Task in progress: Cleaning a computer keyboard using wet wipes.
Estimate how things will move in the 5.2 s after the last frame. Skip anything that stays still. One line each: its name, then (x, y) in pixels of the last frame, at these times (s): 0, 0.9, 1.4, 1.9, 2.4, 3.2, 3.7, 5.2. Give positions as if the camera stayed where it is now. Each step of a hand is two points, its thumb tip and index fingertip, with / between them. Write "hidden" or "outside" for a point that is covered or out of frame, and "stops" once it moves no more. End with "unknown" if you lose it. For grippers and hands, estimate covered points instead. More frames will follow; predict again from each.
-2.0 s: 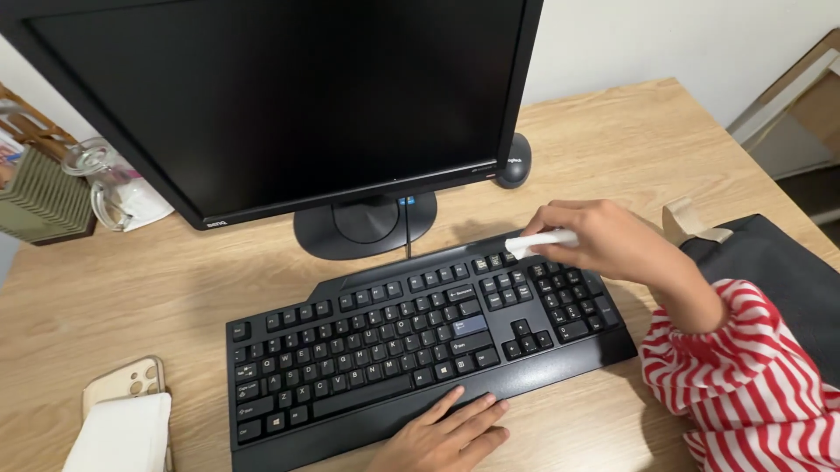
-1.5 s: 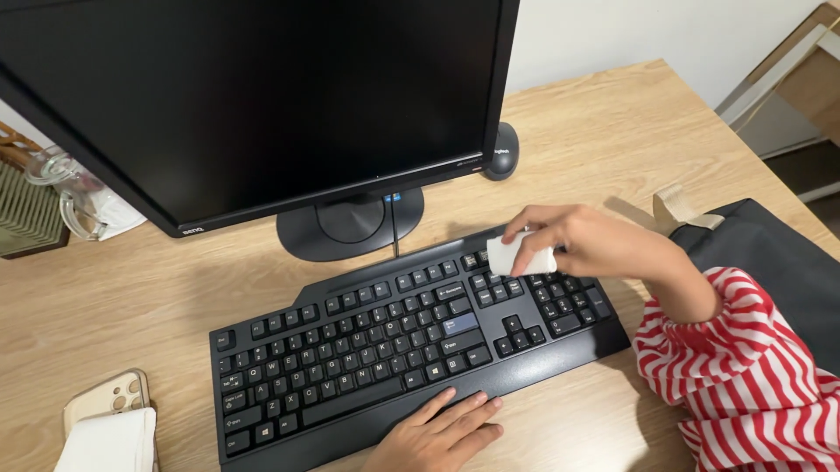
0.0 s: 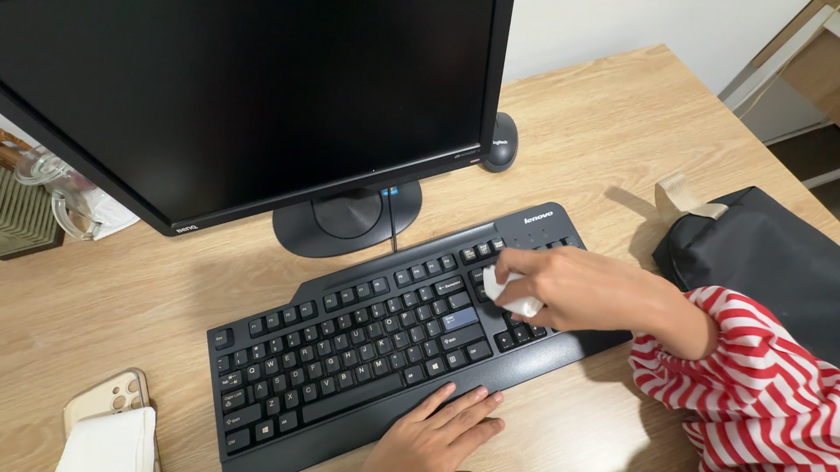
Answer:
white wet wipe: (512, 294) (542, 247) (521, 288) (520, 272) (535, 283) (500, 271) (514, 274) (499, 270)
left hand: (483, 456)/(497, 423) (481, 459)/(493, 425) (481, 455)/(495, 424) (481, 459)/(496, 425) (483, 460)/(499, 425) outside/(501, 427) stops
right hand: (526, 320)/(501, 300) (559, 270)/(521, 226) (559, 298)/(500, 262) (524, 275)/(512, 260) (510, 271)/(491, 231) (503, 295)/(495, 270) (510, 282)/(498, 253) (505, 294)/(476, 260)

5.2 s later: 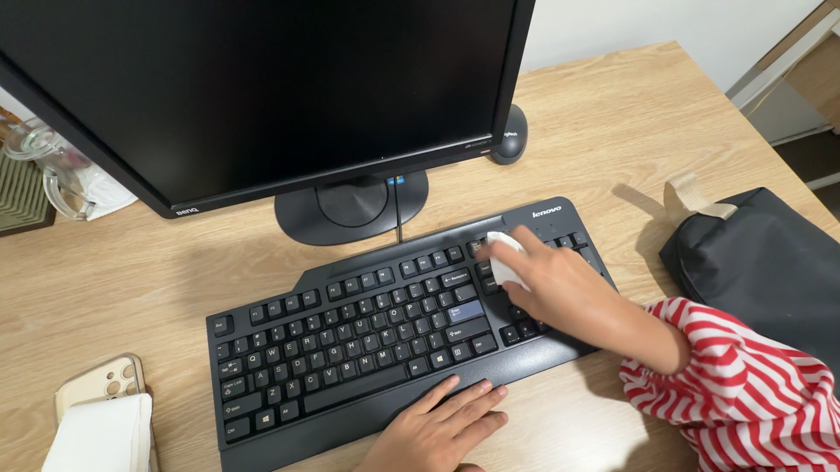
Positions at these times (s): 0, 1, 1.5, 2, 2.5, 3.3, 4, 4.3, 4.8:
white wet wipe: (505, 261) (518, 270) (518, 275) (518, 276) (558, 222) (590, 253) (588, 271) (587, 268) (595, 284)
left hand: outside/(500, 419) outside/(499, 419) outside/(500, 418) outside/(500, 418) (482, 451)/(491, 419) stops
right hand: (510, 285)/(482, 249) (517, 274)/(494, 272) (513, 277)/(499, 280) (515, 281)/(502, 281) (542, 236)/(532, 217) (578, 264)/(606, 254) (577, 277)/(623, 273) (574, 269)/(613, 272) (582, 290)/(612, 285)

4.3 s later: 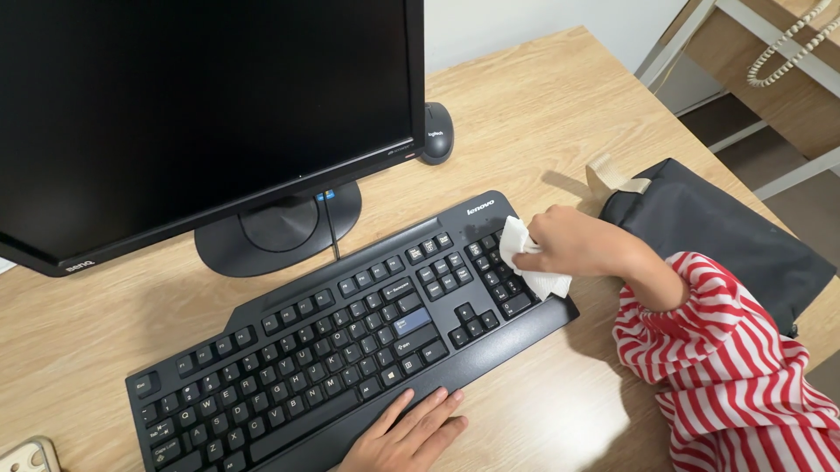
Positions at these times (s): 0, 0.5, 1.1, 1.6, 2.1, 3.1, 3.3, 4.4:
white wet wipe: (526, 257) (536, 271) (533, 269) (523, 247) (522, 276) (476, 317) (471, 326) (537, 190)
left hand: (449, 456)/(456, 421) (448, 454)/(455, 421) (446, 455)/(453, 420) (449, 457)/(454, 423) (448, 457)/(454, 422) (459, 335)/(443, 332) (461, 338)/(435, 321) (449, 445)/(448, 432)
right hand: (514, 260)/(551, 257) (524, 280)/(552, 270) (515, 275)/(564, 271) (523, 263)/(513, 243) (527, 283)/(509, 275) (518, 350)/(511, 306) (500, 324)/(497, 267) (539, 194)/(543, 163)

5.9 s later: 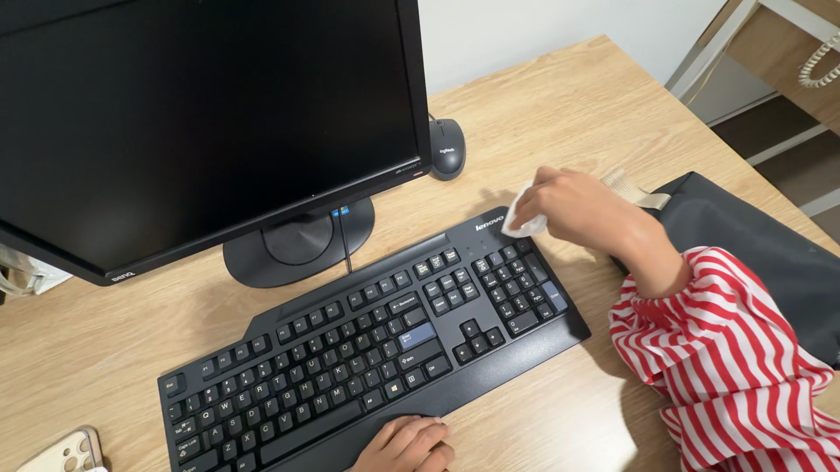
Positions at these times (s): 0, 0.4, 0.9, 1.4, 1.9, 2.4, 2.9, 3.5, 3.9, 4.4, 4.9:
white wet wipe: (522, 220) (506, 221) (533, 236) (556, 265) (590, 316) (555, 364) (509, 386) (551, 250) (509, 271) (494, 279) (493, 288)
left hand: (448, 461)/(442, 454) (446, 459)/(440, 456) (445, 456)/(440, 455) (445, 455)/(439, 456) (455, 470)/(444, 456) outside/(446, 452) outside/(454, 448) outside/(452, 455) stops
right hand: (551, 213)/(510, 223) (530, 216)/(494, 218) (565, 229)/(516, 230) (585, 258)/(533, 255) (613, 334)/(559, 290) (574, 390)/(541, 332) (528, 417)/(479, 381) (543, 250)/(550, 223) (487, 278)/(505, 253) (486, 290)/(496, 264) (507, 292)/(493, 267)

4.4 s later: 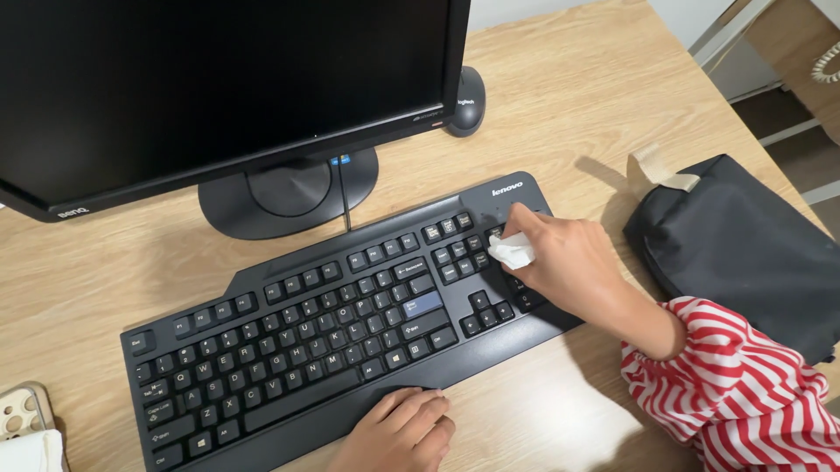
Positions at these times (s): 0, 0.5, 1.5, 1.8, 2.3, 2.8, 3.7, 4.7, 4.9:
white wet wipe: (512, 249) (508, 259) (516, 289) (523, 301) (565, 230) (532, 239) (539, 231) (525, 236) (520, 235)
right hand: (501, 260)/(516, 233) (523, 264)/(512, 237) (524, 288)/(514, 269) (535, 296)/(520, 275) (556, 239)/(568, 211) (527, 240)/(535, 214) (521, 244)/(538, 212) (515, 254)/(521, 207) (507, 248)/(522, 206)

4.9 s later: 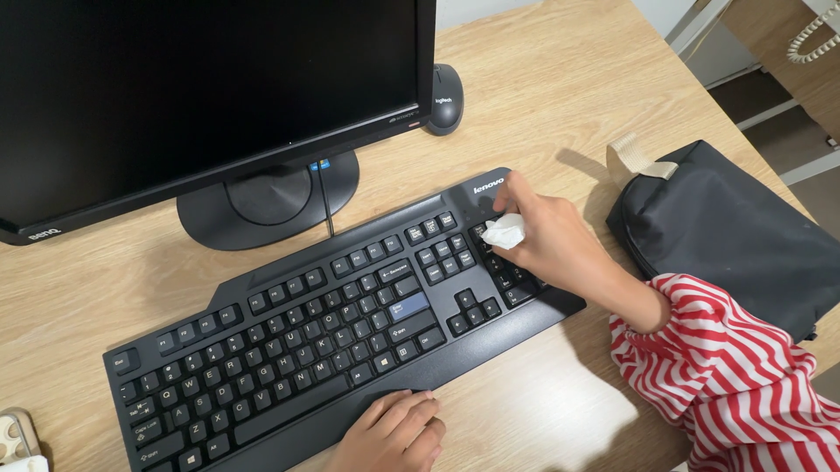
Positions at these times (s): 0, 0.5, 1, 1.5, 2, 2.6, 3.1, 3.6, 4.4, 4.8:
white wet wipe: (504, 232) (507, 241) (504, 237) (501, 233) (508, 247) (543, 240) (546, 216) (548, 214) (532, 247) (511, 265)
right hand: (492, 246)/(504, 203) (499, 254)/(505, 213) (495, 248)/(505, 211) (492, 236)/(504, 204) (514, 262)/(509, 218) (524, 256)/(527, 219) (531, 233)/(511, 209) (540, 231)/(520, 215) (542, 246)/(514, 239) (516, 260)/(495, 256)

